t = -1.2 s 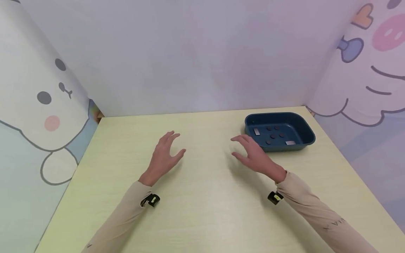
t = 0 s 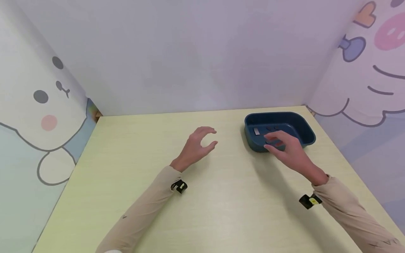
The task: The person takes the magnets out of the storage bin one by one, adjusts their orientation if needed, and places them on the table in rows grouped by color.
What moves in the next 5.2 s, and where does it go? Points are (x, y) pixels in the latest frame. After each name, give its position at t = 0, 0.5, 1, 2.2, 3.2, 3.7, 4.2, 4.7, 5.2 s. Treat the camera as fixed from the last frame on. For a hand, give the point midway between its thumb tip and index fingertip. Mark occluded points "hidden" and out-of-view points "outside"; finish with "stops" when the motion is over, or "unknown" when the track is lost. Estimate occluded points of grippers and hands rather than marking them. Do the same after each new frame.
left hand: (216, 138) (231, 138) (243, 140) (259, 145) stops
right hand: (268, 144) (281, 142) (288, 137) (282, 136) (278, 138) (274, 139) (272, 140) (270, 141) (268, 141)

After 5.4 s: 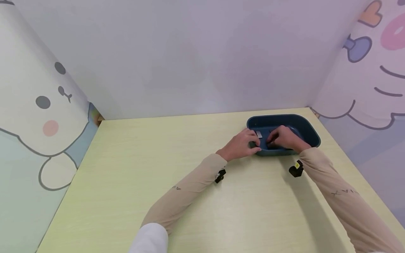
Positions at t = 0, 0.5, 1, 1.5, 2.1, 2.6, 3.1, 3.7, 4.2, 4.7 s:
dark round magnet: (269, 144) (270, 142) (271, 137) (273, 138) (275, 142) (274, 146) (275, 152) (278, 158) (278, 163) (276, 168)
right hand: (271, 144) (273, 140) (275, 138) (275, 139) (277, 144) (276, 148) (277, 155) (281, 159) (282, 165) (279, 171)

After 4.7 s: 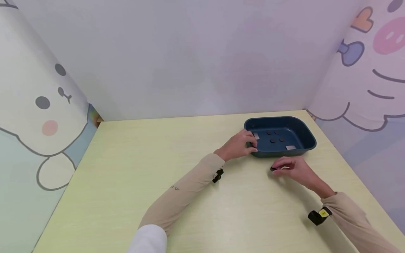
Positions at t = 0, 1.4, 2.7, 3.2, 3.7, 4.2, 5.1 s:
right hand: (276, 171) (271, 174) (279, 161) (281, 153) (285, 144) (285, 139) (280, 137)

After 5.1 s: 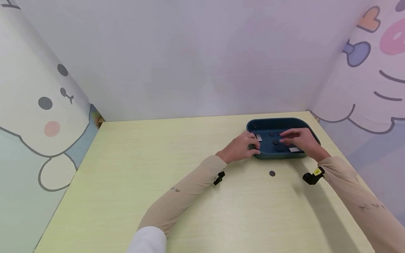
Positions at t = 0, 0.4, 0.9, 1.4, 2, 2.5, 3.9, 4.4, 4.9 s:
dark round magnet: (275, 143) (275, 143) (275, 143) (275, 143) (273, 143) (273, 141) (281, 140) (284, 144) (286, 146)
right hand: (284, 138) (286, 138) (284, 139) (277, 143) (276, 143) (275, 142) (284, 141) (287, 145) (290, 149)

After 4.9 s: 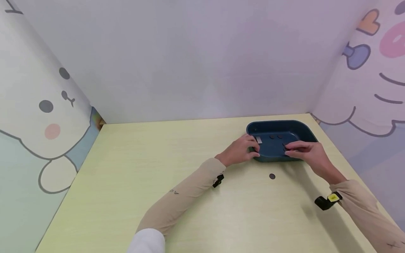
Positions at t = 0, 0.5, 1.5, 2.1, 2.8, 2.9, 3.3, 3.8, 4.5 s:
dark round magnet: (286, 149) (287, 156) (286, 165) (284, 169) (282, 173) stops
right hand: (290, 151) (291, 158) (291, 167) (289, 171) (286, 176) stops

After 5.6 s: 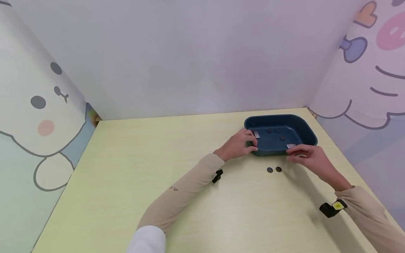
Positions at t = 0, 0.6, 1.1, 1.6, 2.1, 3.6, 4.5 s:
right hand: (291, 157) (299, 145) (296, 138) (293, 135) (291, 134) (286, 137) (283, 139)

